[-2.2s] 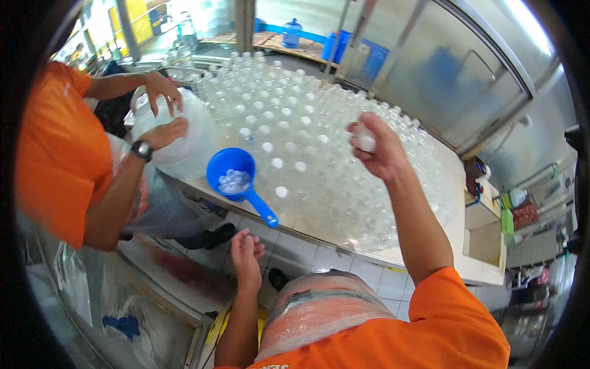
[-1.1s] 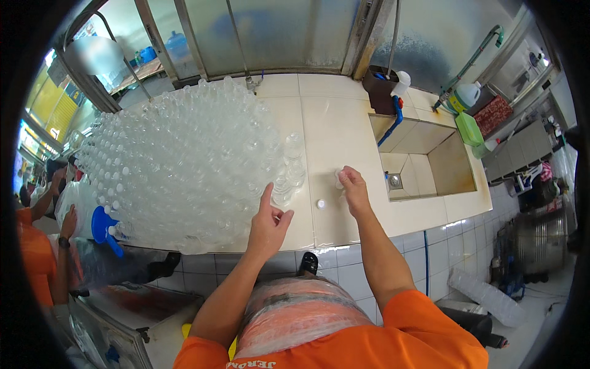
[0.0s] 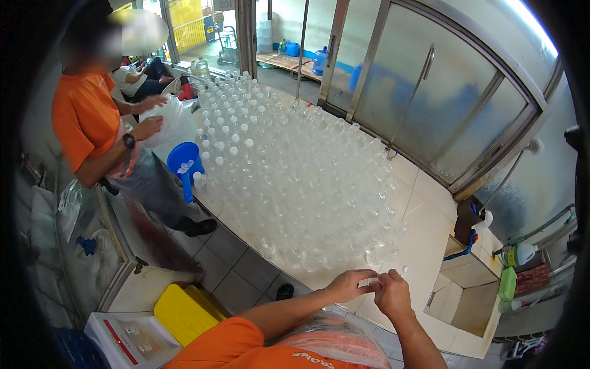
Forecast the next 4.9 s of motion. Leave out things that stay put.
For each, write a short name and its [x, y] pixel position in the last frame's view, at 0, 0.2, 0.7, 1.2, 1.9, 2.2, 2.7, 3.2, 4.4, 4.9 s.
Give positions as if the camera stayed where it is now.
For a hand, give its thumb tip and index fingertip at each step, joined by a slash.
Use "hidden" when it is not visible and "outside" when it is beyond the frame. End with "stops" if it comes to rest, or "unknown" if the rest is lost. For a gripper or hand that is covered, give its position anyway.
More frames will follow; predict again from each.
handful of white bottle caps: [405, 271] [405, 271] [405, 271] [405, 271] [405, 271] [405, 271] [397, 281] [404, 283] [404, 275] [404, 275]
small clear plastic bottle: [366, 283] [365, 286] [369, 286] [367, 286] [370, 309] [370, 271] [370, 259] stops
small clear plastic bottle: hidden hidden hidden hidden hidden hidden [378, 256] [379, 274] [369, 291] [368, 294]
left hand: [372, 289]/[377, 274] [373, 291]/[380, 277] [374, 292]/[380, 279] [369, 291]/[373, 277] [358, 310]/[363, 295] [351, 292]/[344, 271] [371, 285]/[367, 260] [384, 278]/[384, 263] [372, 298]/[376, 282] [371, 298]/[377, 281]
right hand: [376, 285]/[378, 282] [376, 287]/[381, 286] [380, 288]/[383, 286] [374, 288]/[381, 283] [397, 295]/[389, 310] [365, 263]/[375, 268] [394, 295]/[400, 287] [404, 295]/[409, 291] [378, 297]/[381, 290] [378, 298]/[378, 292]

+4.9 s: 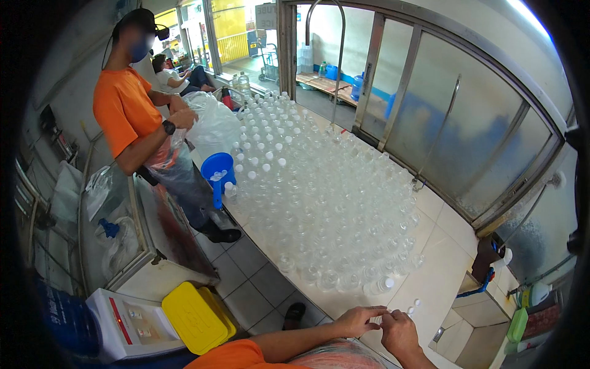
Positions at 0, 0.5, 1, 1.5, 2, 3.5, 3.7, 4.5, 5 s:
handful of white bottle caps: [413, 307] [413, 307] [413, 307] [413, 307] hidden [426, 318] [423, 317] hidden hidden
small clear plastic bottle: [375, 320] [379, 326] [392, 321] [394, 333] [397, 315] [402, 286] stops
left hand: [378, 325]/[387, 309] [379, 333]/[386, 318] [375, 297]/[387, 303] [384, 305]/[384, 328] [378, 311]/[377, 301] [359, 309]/[357, 293] [363, 317]/[365, 300] [361, 315]/[367, 296] [363, 314]/[370, 300]
right hand: [384, 325]/[385, 320] [385, 328]/[394, 319] [416, 333]/[423, 319] [419, 344]/[433, 340] [429, 307]/[425, 322] [431, 308]/[431, 302] [428, 308]/[426, 302] [366, 313]/[360, 305] [366, 312]/[365, 301]

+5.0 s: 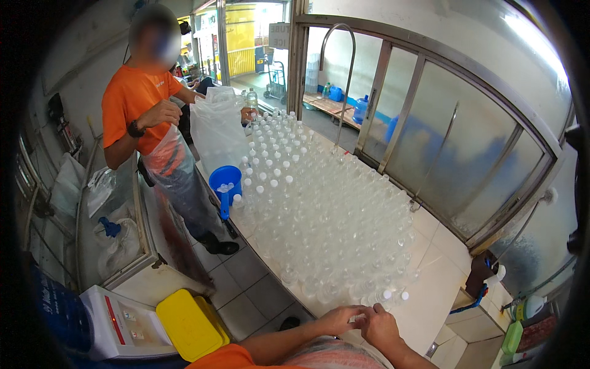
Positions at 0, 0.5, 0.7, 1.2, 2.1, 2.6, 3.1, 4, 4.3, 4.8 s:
small clear plastic bottle: [357, 319] [359, 319] [366, 322] [382, 327] [381, 310] [367, 308] stops
small clear plastic bottle: hidden hidden hidden hidden [322, 290] [331, 304] [337, 313] [335, 315] [334, 315] [334, 325]
left hand: [361, 325]/[367, 312] [362, 326]/[368, 308] [357, 313]/[361, 302] [371, 313]/[367, 315] [327, 305]/[318, 284] [337, 311]/[336, 295] [338, 324]/[343, 304] [339, 319]/[344, 301] [338, 320]/[343, 303] [318, 304]/[332, 306]
right hand: [364, 322]/[363, 312] [363, 321]/[368, 314] [379, 324]/[385, 316] [411, 321]/[411, 329] [371, 307]/[378, 311] [374, 309]/[379, 301] [347, 322]/[343, 313] [337, 316]/[343, 308] [339, 318]/[344, 310] [359, 328]/[366, 316]

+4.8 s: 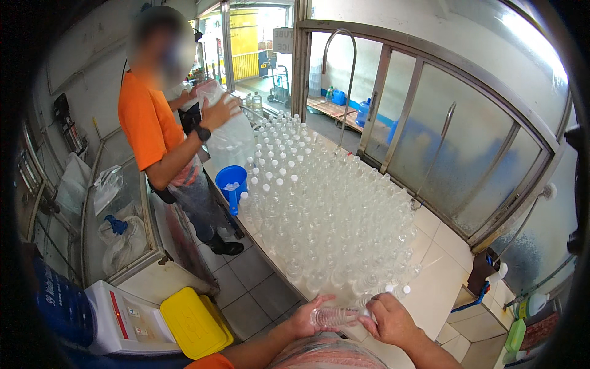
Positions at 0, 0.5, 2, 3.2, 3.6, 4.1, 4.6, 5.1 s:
small clear plastic bottle: [337, 317] [346, 328] [354, 287] stops
small clear plastic bottle: hidden hidden [314, 275] [363, 327] [366, 328] [368, 327] [366, 329] [357, 323]
left hand: [322, 297]/[335, 300] [339, 330]/[340, 313] [322, 281]/[312, 268] [365, 333]/[373, 319] [366, 334]/[376, 319] [365, 330]/[371, 315] [351, 304]/[363, 323] [345, 324]/[346, 310]
right hand: [362, 318]/[368, 306] [371, 315]/[368, 329] [404, 317]/[400, 318] [369, 327]/[373, 321] [369, 328]/[375, 320] [375, 330]/[384, 325] [398, 323]/[407, 328] [385, 306]/[386, 327]

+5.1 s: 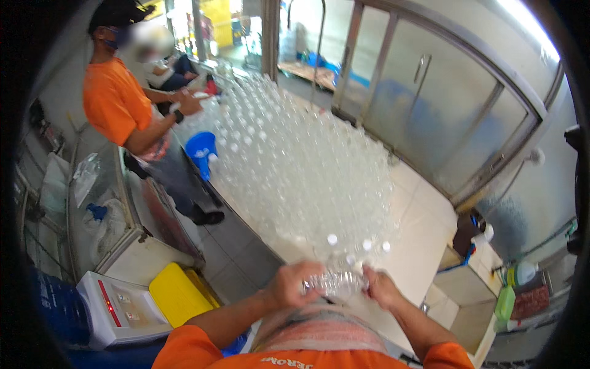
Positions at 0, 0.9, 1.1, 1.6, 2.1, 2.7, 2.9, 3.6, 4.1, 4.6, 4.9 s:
small clear plastic bottle: [335, 283] [306, 235] [308, 243] stops
small clear plastic bottle: hidden [268, 232] [268, 232] [302, 271] [300, 273] [298, 272] [299, 271] [306, 273] [324, 278] [312, 273] [307, 264]
left hand: [321, 285]/[320, 269] [271, 249]/[255, 231] [279, 240]/[264, 221] [302, 283]/[304, 260] [305, 282]/[305, 259] [304, 282]/[309, 263] [305, 282]/[308, 261] [289, 260]/[304, 264] [316, 276]/[311, 264] [294, 288]/[300, 273] [296, 291]/[296, 267]
right hand: [365, 265]/[367, 288] [305, 236]/[316, 234] [325, 238]/[325, 234] [310, 276]/[312, 263] [309, 279]/[301, 269] [308, 281]/[305, 273] [307, 276]/[307, 267] [323, 281]/[330, 268] [356, 265]/[351, 280] [331, 261]/[343, 269] [328, 255]/[337, 260]

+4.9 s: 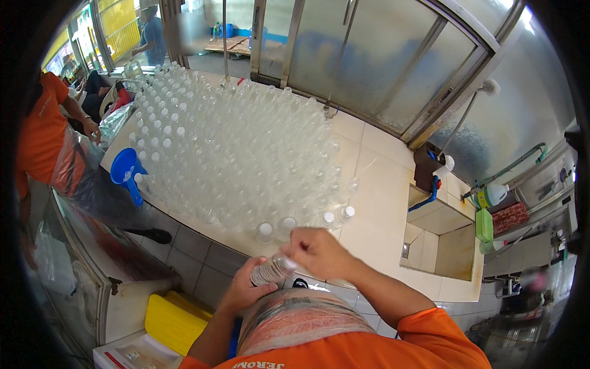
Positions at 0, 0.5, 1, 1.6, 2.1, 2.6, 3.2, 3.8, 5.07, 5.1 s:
blue plastic scoop of caps: [126, 169] [126, 169] [126, 169] [126, 169] [126, 169] [126, 169] [126, 169] [126, 169] [191, 132] [228, 135]
small clear plastic bottle: [273, 270] [240, 236] stops
small clear plastic bottle: [348, 186] [358, 185] [351, 187] [381, 191] [390, 251] [390, 254] [390, 243] [347, 192] [353, 193] [353, 193]
left hand: [274, 287]/[263, 261] [252, 251]/[238, 234] [244, 251]/[239, 243] [257, 256]/[256, 251] [364, 234]/[376, 241] [366, 239]/[373, 244] [386, 256]/[380, 242] [270, 267]/[261, 253] [170, 216]/[169, 207] [197, 224]/[198, 214]
right hand: [292, 247]/[303, 247] [367, 183]/[366, 176] [358, 183]/[361, 179] [402, 188]/[403, 176] [426, 241]/[427, 233] [423, 242]/[427, 237] [414, 228]/[409, 242] [351, 191]/[353, 180] [422, 231]/[432, 217] [423, 235]/[435, 217]

